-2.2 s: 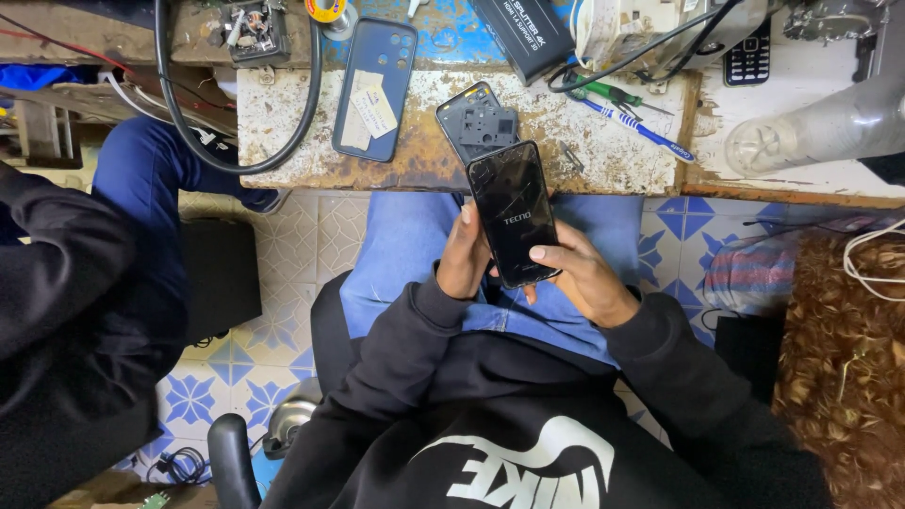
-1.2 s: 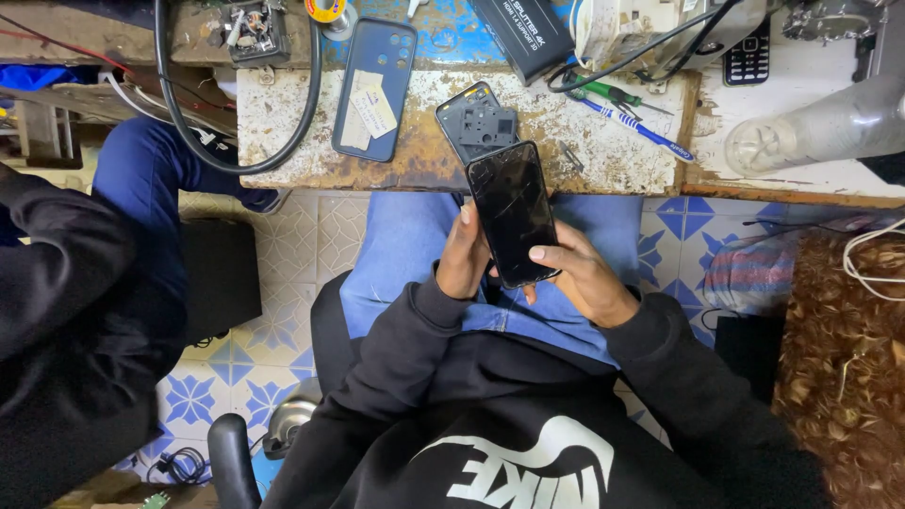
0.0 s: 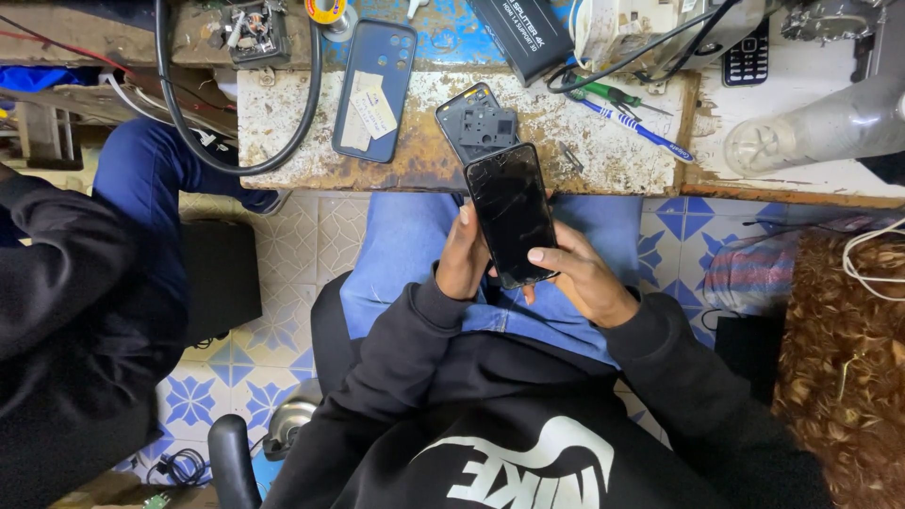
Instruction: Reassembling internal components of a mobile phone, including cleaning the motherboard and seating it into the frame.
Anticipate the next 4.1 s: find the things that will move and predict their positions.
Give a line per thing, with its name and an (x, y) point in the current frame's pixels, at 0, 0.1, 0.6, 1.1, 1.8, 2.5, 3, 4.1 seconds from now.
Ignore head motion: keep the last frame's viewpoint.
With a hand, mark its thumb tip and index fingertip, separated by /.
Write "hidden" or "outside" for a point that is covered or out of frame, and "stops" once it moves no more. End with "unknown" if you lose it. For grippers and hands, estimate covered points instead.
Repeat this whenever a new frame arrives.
black Tecno smartphone with open back: (512, 216) (512, 216) (508, 216) (473, 213) (538, 255) (562, 254) (536, 253) (528, 254)
left hand: (468, 211)/(509, 174) (468, 210)/(511, 173) (465, 209)/(499, 169) (479, 225)/(479, 162) (523, 242)/(570, 246) (562, 265)/(589, 257) (516, 228)/(582, 245) (522, 227)/(559, 262)
right hand: (526, 257)/(510, 238) (526, 257)/(510, 238) (522, 260)/(507, 235) (496, 305)/(486, 252) (547, 245)/(548, 237) (565, 250)/(574, 252) (573, 242)/(576, 229) (535, 225)/(538, 214)

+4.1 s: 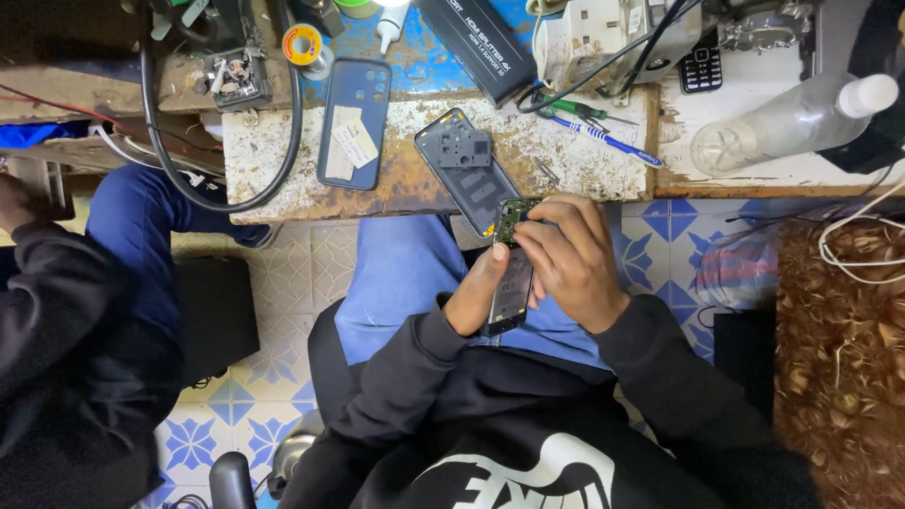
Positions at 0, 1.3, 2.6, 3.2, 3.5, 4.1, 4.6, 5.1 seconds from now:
black Tecno smartphone with open back: (512, 266) (483, 244) (478, 240) (487, 245) (487, 245) (489, 246) (476, 241) (445, 231)
left hand: (505, 241)/(544, 272) (466, 223)/(519, 231) (449, 228)/(515, 229) (467, 234)/(516, 227) (467, 233)/(519, 228) (492, 235)/(523, 219) (447, 229)/(509, 219) (400, 225)/(461, 176)
right hand: (516, 237)/(517, 227) (486, 217)/(497, 209) (488, 216)/(487, 204) (500, 222)/(504, 207) (502, 222)/(503, 207) (506, 222)/(502, 217) (491, 222)/(480, 218) (550, 170)/(567, 171)

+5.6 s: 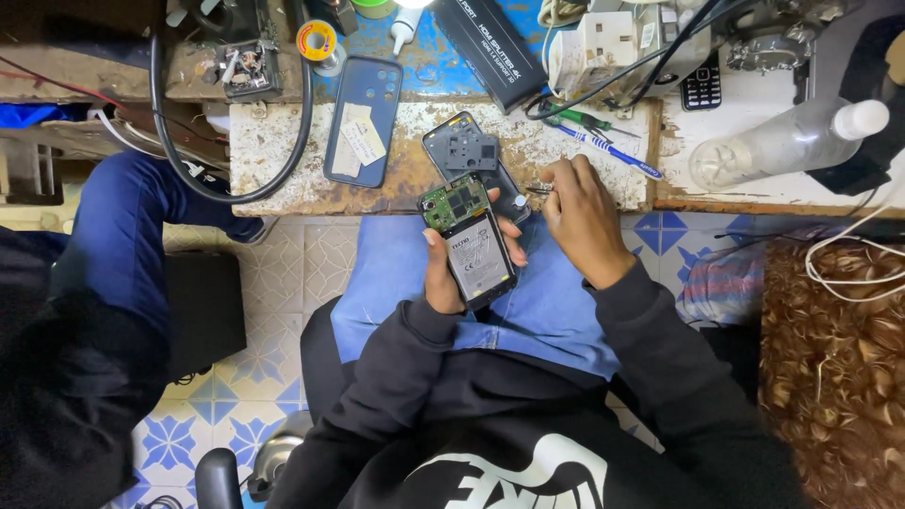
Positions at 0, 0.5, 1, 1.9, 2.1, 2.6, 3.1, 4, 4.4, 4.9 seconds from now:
black Tecno smartphone with open back: (470, 242) (479, 247) (492, 251) (497, 250) (496, 249) (495, 247) (486, 238) (484, 241) (485, 245) (471, 242)
small metal pry tool: (539, 189) (524, 210) (490, 246) (488, 247) (486, 247) (478, 249) (466, 245) (465, 248) (479, 243) (575, 181)
left hand: (424, 232)/(496, 192) (426, 231)/(517, 202) (432, 241)/(521, 217) (406, 257)/(468, 232) (407, 261)/(467, 235) (447, 248)/(511, 213) (430, 243)/(501, 195) (426, 242)/(500, 194) (437, 241)/(503, 200) (415, 232)/(489, 187)
right hand: (560, 195)/(549, 179) (539, 216)/(531, 204) (499, 243)/(488, 242) (490, 249)/(485, 259) (489, 251)/(486, 259) (477, 257)/(476, 257) (470, 267)/(462, 252) (464, 274)/(460, 251) (484, 257)/(482, 253) (558, 166)/(558, 164)

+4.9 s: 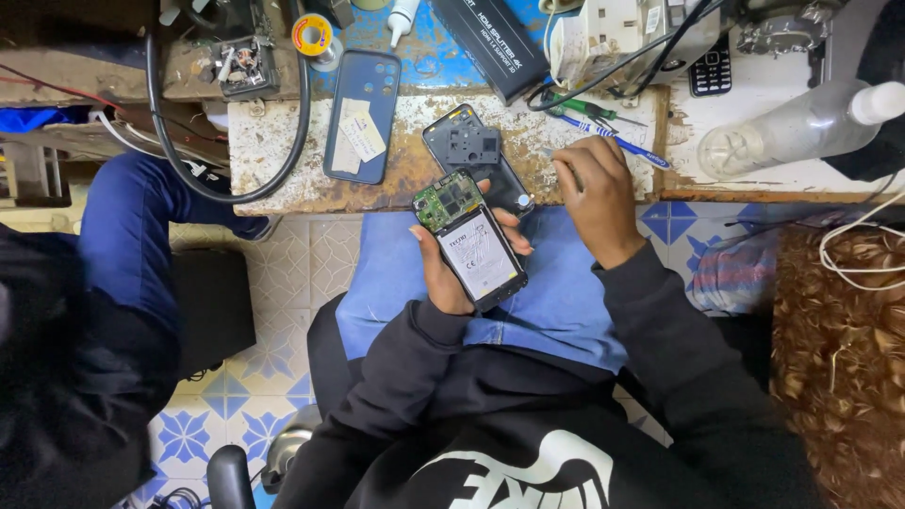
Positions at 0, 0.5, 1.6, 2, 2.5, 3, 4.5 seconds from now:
small metal pry tool: (574, 175) (553, 158) stops
green-handled screwdriver: (590, 110) (590, 110) (612, 187) (525, 228) (511, 230) (506, 233) (495, 247)
left hand: (412, 231)/(487, 183) (422, 234)/(493, 186) (424, 228)/(500, 184) (422, 232)/(498, 185) (424, 234)/(503, 187) (431, 240)/(499, 191) (434, 244)/(499, 192)
right hand: (557, 160)/(558, 158) (608, 113)/(595, 98) (593, 186)/(572, 193) (531, 227)/(538, 211) (517, 225)/(533, 223) (517, 228)/(534, 227) (506, 269)/(501, 230)

